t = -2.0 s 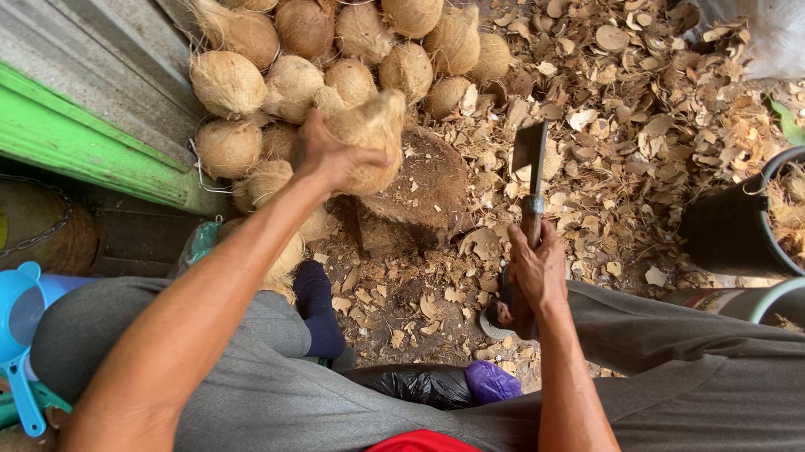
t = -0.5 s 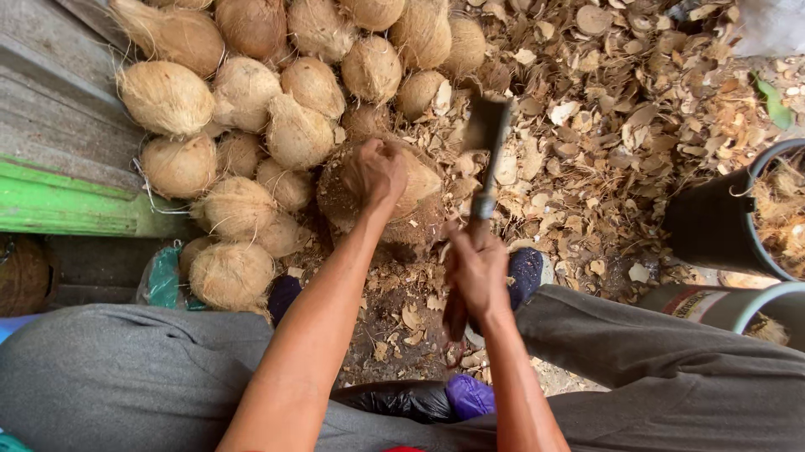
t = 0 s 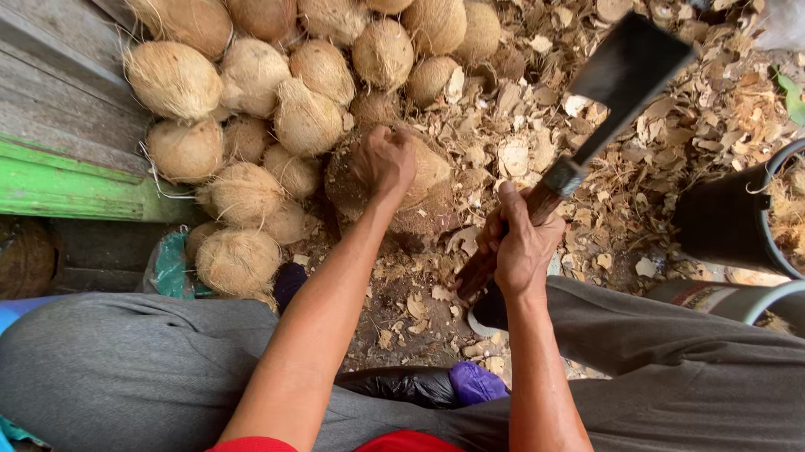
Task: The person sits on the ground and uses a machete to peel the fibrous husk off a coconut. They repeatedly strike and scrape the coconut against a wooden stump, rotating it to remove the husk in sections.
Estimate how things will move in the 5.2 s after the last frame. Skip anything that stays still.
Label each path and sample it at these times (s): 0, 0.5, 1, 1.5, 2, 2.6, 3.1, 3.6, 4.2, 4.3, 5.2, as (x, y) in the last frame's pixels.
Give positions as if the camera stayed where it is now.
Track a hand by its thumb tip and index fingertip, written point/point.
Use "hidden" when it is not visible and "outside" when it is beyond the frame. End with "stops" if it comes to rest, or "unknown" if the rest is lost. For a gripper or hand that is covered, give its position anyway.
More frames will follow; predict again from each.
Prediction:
brown husked coconut: (402, 168) (402, 171) (367, 174) (376, 181) (366, 173) (374, 176) (351, 158) (358, 164) (355, 173) (358, 175) (362, 176)
wooden-handled machete: (561, 180) (474, 207) (428, 232) (451, 217) (444, 209) (463, 178) (463, 178) (463, 178) (463, 178) (463, 178) (524, 119)
tuft of coconut husk: hidden hidden hidden (413, 175) (413, 175) (407, 150) (492, 172) hidden hidden hidden hidden
left hand: (398, 135)/(395, 149) (397, 136)/(392, 152) (352, 136)/(350, 147) (381, 149)/(370, 152) (359, 141)/(352, 152) (364, 138)/(356, 142) (381, 157)/(352, 127) (367, 140)/(340, 125) (363, 145)/(322, 143) (369, 144)/(331, 136) (357, 137)/(342, 152)
right hand: (481, 212)/(479, 237) (448, 218)/(453, 239) (414, 242)/(429, 267) (428, 230)/(439, 255) (423, 231)/(431, 250) (415, 186)/(408, 157) (482, 172)/(485, 197) outside (521, 178)/(519, 184) (468, 204)/(479, 206) (503, 157)/(505, 159)

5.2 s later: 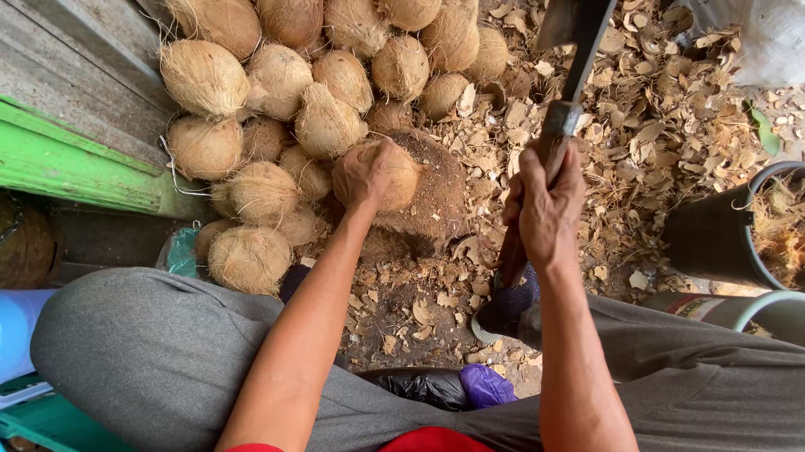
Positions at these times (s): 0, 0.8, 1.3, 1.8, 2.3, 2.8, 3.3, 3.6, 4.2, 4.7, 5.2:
brown husked coconut: (384, 177) (376, 175) (379, 177) (374, 177) (375, 177) (376, 179) (378, 181) (378, 180) (376, 183) (373, 190) (380, 179)
wooden-handled machete: (558, 126) (454, 217) (443, 230) (444, 157) (429, 146) (514, 139) (532, 158) (550, 177) (432, 233) (433, 233) (435, 219)
left hand: (384, 139)/(365, 153) (382, 143)/(363, 152) (372, 139)/(354, 155) (366, 142)/(351, 154) (370, 141)/(359, 158) (370, 141)/(359, 159) (367, 141)/(363, 172) (371, 141)/(354, 156) (367, 151)/(364, 155) (376, 152)/(360, 160) (368, 145)/(369, 165)
right hand: (534, 161)/(534, 163) (435, 228)/(445, 249) (430, 243)/(441, 256) (431, 180)/(434, 173) (414, 165)/(423, 166) (506, 154)/(510, 163) unknown

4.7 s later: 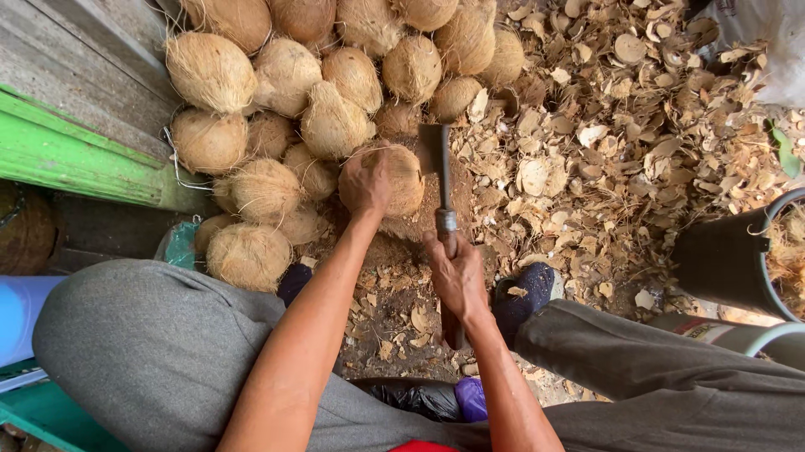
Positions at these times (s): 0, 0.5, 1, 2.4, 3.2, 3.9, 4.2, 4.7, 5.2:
wooden-handled machete: (447, 229) (451, 214) (443, 222) (454, 236) (479, 211) (454, 226) (448, 224) (448, 224) (515, 206)
left hand: (393, 141)/(376, 147) (386, 133)/(385, 154) (390, 132)/(373, 140) (392, 140)/(385, 153) (387, 128)/(384, 146) (388, 130)/(390, 144) (387, 136)/(386, 146) (413, 150)/(402, 158) (389, 134)/(390, 138)
right hand: (434, 227)/(443, 250) (427, 229)/(438, 251) (431, 228)/(439, 247) (437, 240)/(443, 259) (446, 227)/(451, 251) (439, 227)/(443, 248) (434, 229)/(441, 249) (434, 231)/(442, 244) (471, 216)/(471, 235)

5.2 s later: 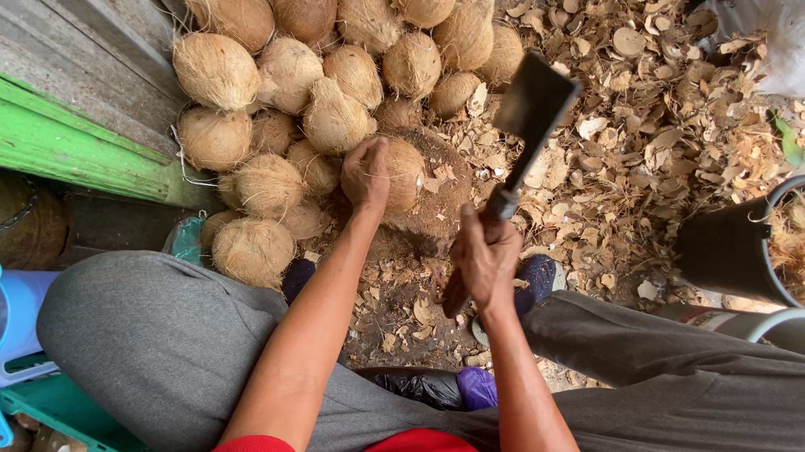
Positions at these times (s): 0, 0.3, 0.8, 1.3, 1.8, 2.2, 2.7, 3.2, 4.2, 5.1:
wooden-handled machete: (502, 203) (469, 203) (489, 198) (439, 218) (439, 223) (444, 222) (436, 225) (438, 226) (443, 217) (439, 219)
left hand: (379, 139)/(381, 143) (377, 138)/(380, 146) (379, 141)/(376, 149) (384, 141)/(379, 147) (387, 142)/(383, 148) (382, 146)/(381, 148) (383, 142)/(376, 141) (396, 142)/(376, 144) (390, 138)/(361, 145) (386, 144)/(373, 149)
right hand: (459, 215)/(460, 234) (438, 220)/(448, 248) (435, 213)/(441, 243) (422, 221)/(435, 249) (425, 228)/(431, 246) (429, 226)/(439, 248) (418, 225)/(430, 250) (419, 237)/(430, 260) (430, 221)/(438, 244) (425, 233)/(435, 259)

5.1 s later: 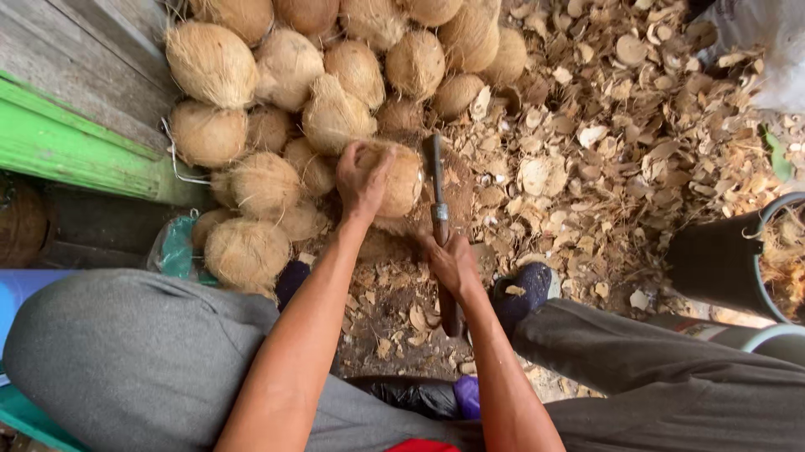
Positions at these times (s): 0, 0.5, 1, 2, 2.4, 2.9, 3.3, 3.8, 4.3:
brown husked coconut: (387, 180) (396, 183) (388, 184) (385, 186) (388, 180) (388, 183) (390, 181) (391, 184) (371, 190)
wooden-handled machete: (441, 225) (449, 236) (453, 233) (449, 221) (458, 226) (453, 229) (445, 228) (440, 228) (437, 246)
left hand: (392, 147)/(378, 151) (400, 150)/(383, 156) (385, 137)/(380, 162) (399, 156)/(379, 153) (396, 147)/(389, 148) (388, 141)/(387, 154) (387, 142)/(386, 153) (395, 148)/(379, 148) (369, 155)/(371, 167)
right hand: (428, 238)/(436, 265) (435, 244)/(439, 248) (439, 232)/(447, 256) (432, 227)/(437, 242) (444, 227)/(447, 241) (435, 231)/(443, 257) (425, 233)/(429, 255) (420, 234)/(433, 257) (422, 260)/(440, 281)

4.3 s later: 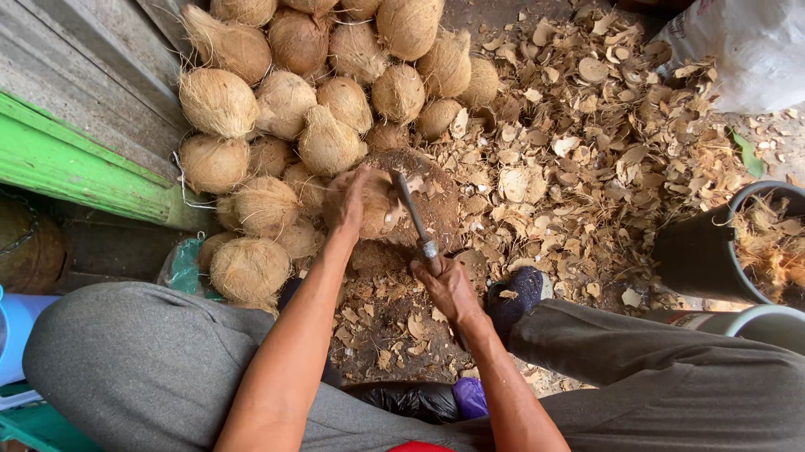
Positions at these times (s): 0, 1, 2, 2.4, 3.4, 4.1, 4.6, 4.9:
brown husked coconut: (365, 203) (387, 198) (381, 208) (383, 210) (388, 197) stops
wooden-handled machete: (430, 252) (475, 225) (428, 243) (441, 244) (482, 223) (458, 225) (451, 235) (441, 236)
left hand: (361, 171)/(364, 182) (376, 166)/(374, 177) (382, 172)/(378, 177) (383, 182)/(374, 178) (384, 159)/(382, 175) (372, 160)/(376, 184) (376, 160)/(380, 182) (375, 158)/(382, 181)
right hand: (416, 266)/(435, 285) (433, 243)/(439, 270) (414, 251)/(422, 270) (428, 250)/(436, 266) (436, 242)/(444, 270) (425, 245)/(433, 269) (426, 243)/(434, 265) (420, 251)/(427, 264)

